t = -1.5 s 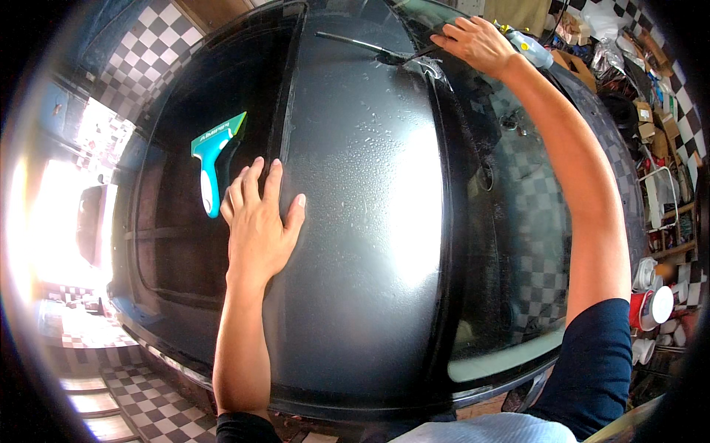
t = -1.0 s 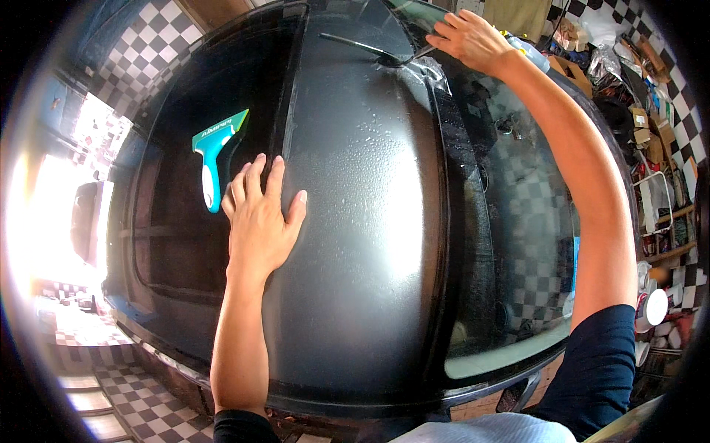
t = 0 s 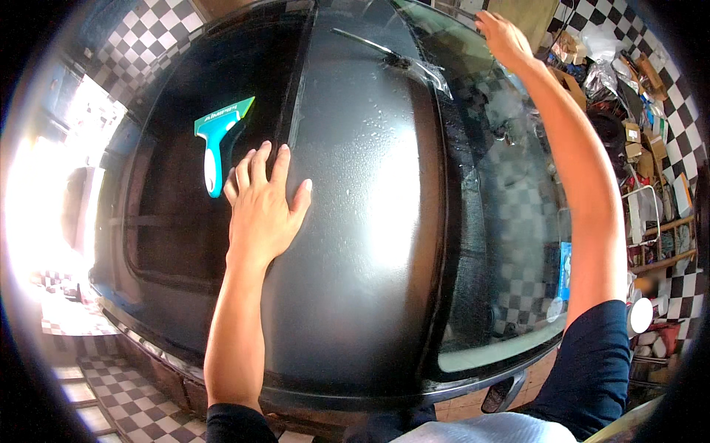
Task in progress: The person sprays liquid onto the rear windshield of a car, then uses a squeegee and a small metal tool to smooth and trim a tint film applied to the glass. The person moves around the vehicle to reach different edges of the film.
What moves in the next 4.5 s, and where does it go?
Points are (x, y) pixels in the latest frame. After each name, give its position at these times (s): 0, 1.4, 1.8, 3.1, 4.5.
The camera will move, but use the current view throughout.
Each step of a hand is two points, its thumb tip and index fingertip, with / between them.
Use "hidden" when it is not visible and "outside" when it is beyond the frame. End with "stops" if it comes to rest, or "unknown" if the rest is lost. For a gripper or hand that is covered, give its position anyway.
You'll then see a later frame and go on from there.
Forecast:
slim metal utility knife: (475, 19) hidden hidden hidden (410, 33)
right hand: (478, 25)/(476, 16) (406, 51)/(416, 56) (408, 53)/(411, 53) (404, 52)/(412, 52) (413, 46)/(417, 42)

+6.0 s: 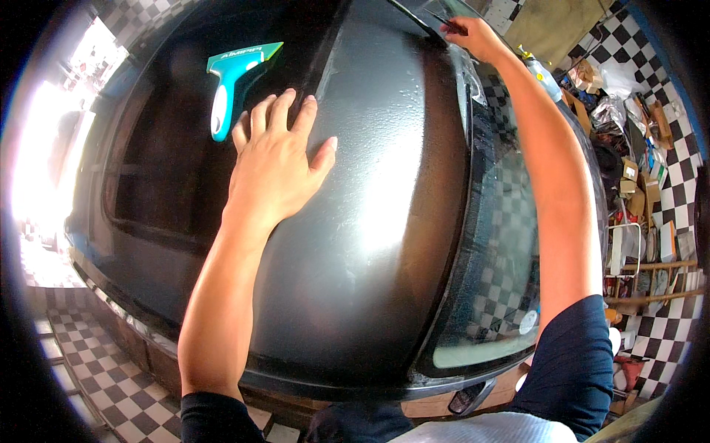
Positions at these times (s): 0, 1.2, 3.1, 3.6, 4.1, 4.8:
teal and white squeegee: (231, 74) (231, 74) (231, 74) (231, 74) (231, 74) (211, 66)
slim metal utility knife: (448, 24) (440, 22) (593, 92) (577, 160) (297, 87) (185, 103)
right hand: (445, 33)/(444, 27) (433, 29)/(437, 26) (575, 95)/(580, 98) (578, 166)/(574, 157) (327, 113)/(324, 72) (240, 89)/(220, 80)

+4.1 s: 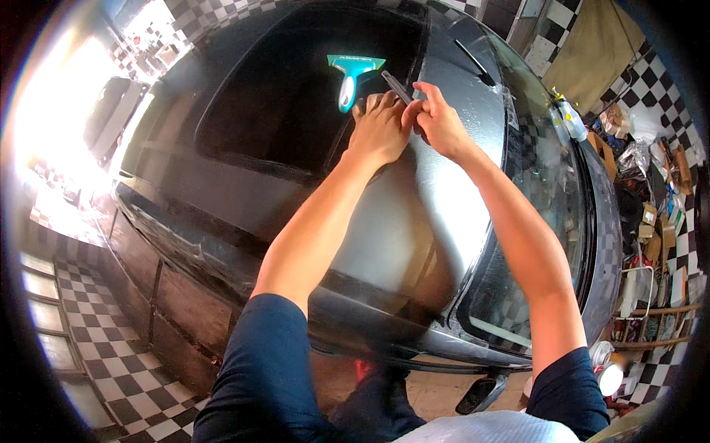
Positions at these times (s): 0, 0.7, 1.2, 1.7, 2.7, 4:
teal and white squeegee: (353, 71) (339, 63) (453, 70) (465, 61) (483, 75) (490, 79)
slim metal utility knife: (402, 93) (327, 80) (348, 79) (349, 79) hidden (349, 78)
left hand: (412, 111)/(411, 104) (347, 79)/(362, 94) (359, 84)/(370, 104) (361, 85)/(374, 106) unknown
right hand: (419, 114)/(418, 88) (355, 86)/(341, 75) (451, 71)/(449, 64) (462, 62)/(460, 44) (476, 67)/(476, 56) (482, 69)/(490, 60)

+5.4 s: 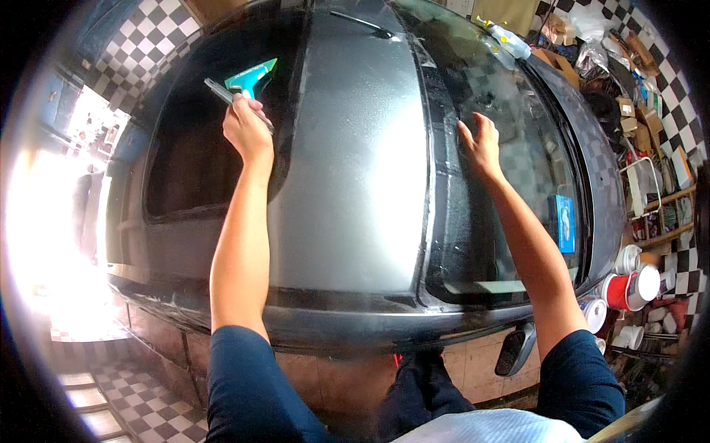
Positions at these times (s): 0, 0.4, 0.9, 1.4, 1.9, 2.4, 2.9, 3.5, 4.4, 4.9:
teal and white squeegee: (250, 81) (250, 81) (250, 81) (250, 81) (250, 81) (242, 86) (363, 24) (353, 14) (225, 116) (227, 118)
slim metal utility knife: (227, 97) (212, 115) (231, 262) (254, 247) (269, 246) (270, 254) (267, 260) (271, 260) (270, 250) (268, 262)
left hand: (235, 95)/(255, 105) (228, 118)/(251, 124) (242, 271)/(236, 255) (258, 260)/(245, 250) (271, 265)/(257, 259) (267, 268)/(258, 262) (268, 272)/(257, 266) (269, 272)/(257, 266) (271, 266)/(257, 257) (270, 273)/(256, 266)
right hand: (460, 126)/(475, 115) (447, 121)/(464, 113) (448, 119)/(462, 111) (449, 121)/(463, 112) (397, 93)/(399, 69) (255, 80)/(255, 81) (374, 30)/(372, 32) (360, 21)/(359, 11) (249, 107)/(240, 102) (409, 45)/(412, 27)

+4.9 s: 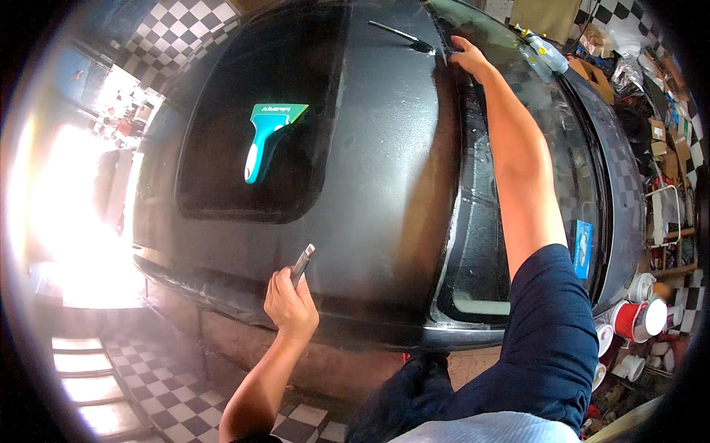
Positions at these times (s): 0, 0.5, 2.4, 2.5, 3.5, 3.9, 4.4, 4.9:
right hand: (449, 57)/(453, 38) (446, 46)/(453, 44) (458, 45)/(457, 42) (458, 44)/(457, 42) (449, 55)/(461, 58) (454, 54)/(466, 59) (454, 53)/(470, 61) (439, 47)/(476, 52)

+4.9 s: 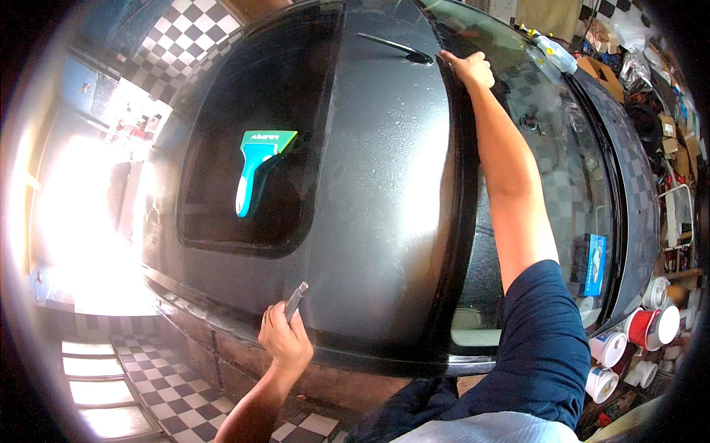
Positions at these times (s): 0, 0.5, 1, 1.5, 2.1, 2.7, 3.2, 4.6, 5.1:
teal and white squeegee: (256, 154) (256, 154) (256, 154) (256, 154) (256, 154) (256, 154) (256, 154) (375, 57) (394, 42)
slim metal utility knife: (294, 301) (295, 301) (300, 294) (304, 281) (296, 266) (294, 263) (292, 261) (242, 273) (242, 278)
left hand: (293, 310)/(284, 303) (293, 309)/(285, 301) (298, 306)/(288, 298) (302, 298)/(289, 289) (297, 284)/(285, 275) (295, 278)/(283, 272) (293, 278)/(282, 271) (241, 288)/(233, 281) (239, 291)/(232, 284)
right hand: (438, 55)/(478, 58) (458, 55)/(474, 56) (434, 84)/(430, 71) (483, 303)/(486, 282) (451, 356)/(469, 333) (452, 352)/(470, 330) (451, 353)/(470, 330) (372, 72)/(364, 52) (388, 44)/(391, 39)

